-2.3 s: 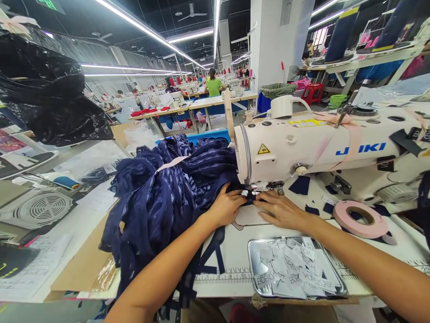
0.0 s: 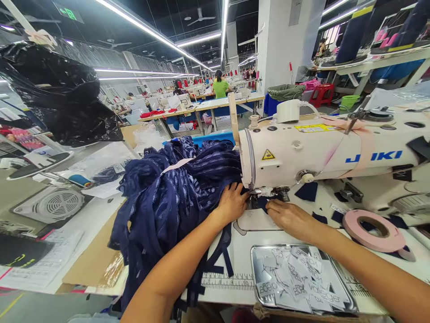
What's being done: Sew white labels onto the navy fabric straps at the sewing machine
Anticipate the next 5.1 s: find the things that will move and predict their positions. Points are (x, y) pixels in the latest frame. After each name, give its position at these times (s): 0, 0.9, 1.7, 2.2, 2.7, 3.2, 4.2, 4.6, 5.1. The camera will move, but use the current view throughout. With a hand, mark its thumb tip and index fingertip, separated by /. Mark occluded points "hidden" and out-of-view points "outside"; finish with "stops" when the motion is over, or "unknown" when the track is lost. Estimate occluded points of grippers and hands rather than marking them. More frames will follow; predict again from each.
navy fabric strap: (226, 240) (226, 240) (232, 239) (245, 233) (247, 235) (256, 214) (253, 222) (261, 222) (255, 213)
white label: hidden hidden hidden hidden hidden (289, 245) (266, 228) (282, 233) (274, 231)
left hand: (245, 201)/(249, 195) (247, 197)/(249, 192) (222, 249)/(232, 246) (246, 250)/(245, 249) (237, 247)/(239, 251) (257, 216)/(256, 219) (265, 230)/(258, 226) (257, 220)/(254, 223) (260, 213)/(254, 222)
right hand: (277, 213)/(271, 220) (271, 213)/(265, 219) (280, 205)/(275, 207) (312, 220)/(303, 214) (291, 259)/(290, 255) (296, 237)/(297, 244) (274, 226)/(271, 231) (293, 229)/(289, 232) (279, 225)/(278, 227)

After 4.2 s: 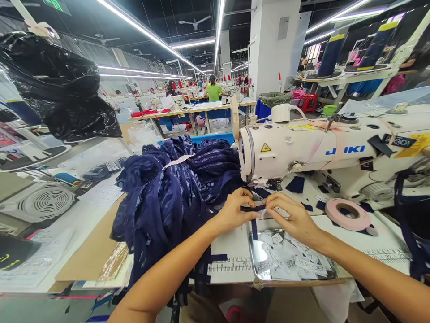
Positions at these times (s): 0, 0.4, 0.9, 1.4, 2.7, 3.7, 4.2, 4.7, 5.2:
navy fabric strap: (251, 208) (258, 208) (252, 200) (247, 209) (250, 193) (250, 207) (252, 208) (255, 209) (253, 199)
white label: (263, 213) (276, 215) (270, 214) (253, 205) (250, 188) (243, 199) (245, 200) (247, 201) (245, 191)
left hand: (262, 215)/(255, 213) (254, 208)/(252, 210) (258, 201)/(252, 209) (257, 200)/(252, 209) (252, 198)/(248, 203) (247, 211)/(245, 214) (251, 212)/(249, 212) (250, 212)/(247, 215) (253, 214)/(252, 215)
right hand: (270, 210)/(267, 214) (285, 211)/(282, 214) (274, 207)/(273, 210) (255, 199)/(258, 203) (298, 191)/(297, 191) (256, 201)/(258, 209) (256, 202)/(258, 210) (264, 214)/(256, 214) (267, 202)/(255, 202)

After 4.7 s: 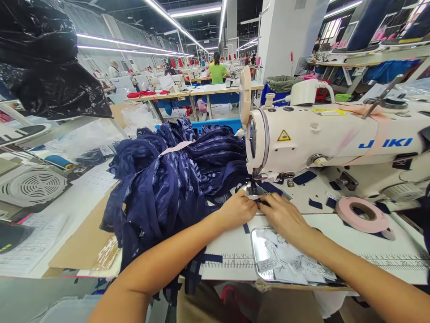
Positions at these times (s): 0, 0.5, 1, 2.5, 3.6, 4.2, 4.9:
navy fabric strap: (257, 203) (256, 192) (256, 191) (256, 188) (253, 186) (248, 181) (245, 178)
white label: (250, 195) (248, 184) (248, 183) (248, 181) (249, 181) hidden hidden
left hand: (253, 207)/(249, 209) (256, 209)/(255, 209) (255, 206)/(257, 204) (252, 197)/(254, 198) (243, 197)/(253, 192) (247, 192)/(243, 189) (245, 187)/(249, 182)
right hand: (268, 209)/(258, 209) (272, 197)/(258, 196) (271, 193)/(256, 191) (267, 192)/(257, 189) (263, 200)/(256, 190) (262, 191)/(261, 185) (275, 198)/(267, 201)

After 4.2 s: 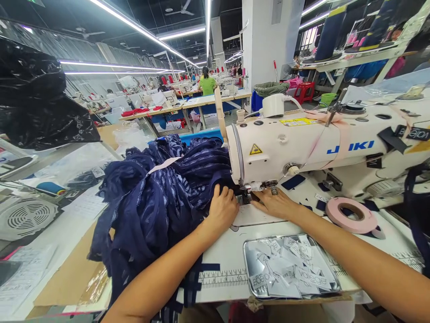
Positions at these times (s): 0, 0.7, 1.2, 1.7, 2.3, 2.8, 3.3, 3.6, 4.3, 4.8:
navy fabric strap: (239, 192) (235, 189) (235, 187) (236, 186) (232, 182) (225, 182) hidden hidden hidden hidden
left hand: (238, 203)/(234, 200) (237, 198)/(240, 193) (238, 196)/(241, 192) (238, 195)/(239, 192) (236, 195)/(240, 190) (226, 195)/(234, 195) (222, 160)/(228, 149) (225, 157)/(229, 146) (218, 156)/(220, 158) (214, 154)/(219, 154)
right hand: (253, 201)/(253, 194) (267, 207)/(259, 210) (264, 208)/(257, 210) (261, 206)/(256, 208) (262, 205)/(260, 196) (259, 205)/(257, 196) stops

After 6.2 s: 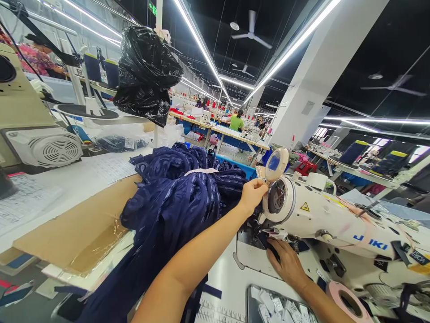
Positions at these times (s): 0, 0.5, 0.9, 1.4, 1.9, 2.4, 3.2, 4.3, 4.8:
left hand: (266, 187)/(266, 189) (270, 190)/(270, 191) (273, 187)/(270, 190) (272, 187)/(275, 189) (273, 188)/(275, 192) (271, 189)/(273, 192) (274, 187)/(273, 188) (256, 193)/(258, 197) (212, 185)/(214, 181)

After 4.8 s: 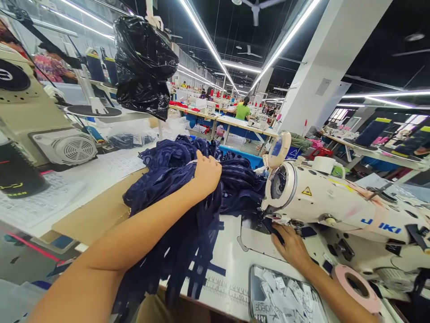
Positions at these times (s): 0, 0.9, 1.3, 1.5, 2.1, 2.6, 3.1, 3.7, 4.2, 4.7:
left hand: (213, 175)/(215, 171) (228, 173)/(228, 173) (262, 199)/(259, 191) (271, 218)/(267, 210) (291, 134)/(297, 136) (257, 204)/(263, 210) (252, 248)/(260, 251) (266, 240)/(266, 238) (275, 239)/(279, 238) (260, 220)/(264, 223)
right hand: (274, 235)/(271, 228) (274, 236)/(272, 228) (276, 234)/(272, 227) (277, 233)/(273, 226) (276, 233)/(271, 228) (277, 233)/(272, 227) (276, 234)/(273, 226) (279, 234)/(276, 240) (282, 234)/(279, 241) (274, 220)/(269, 229)

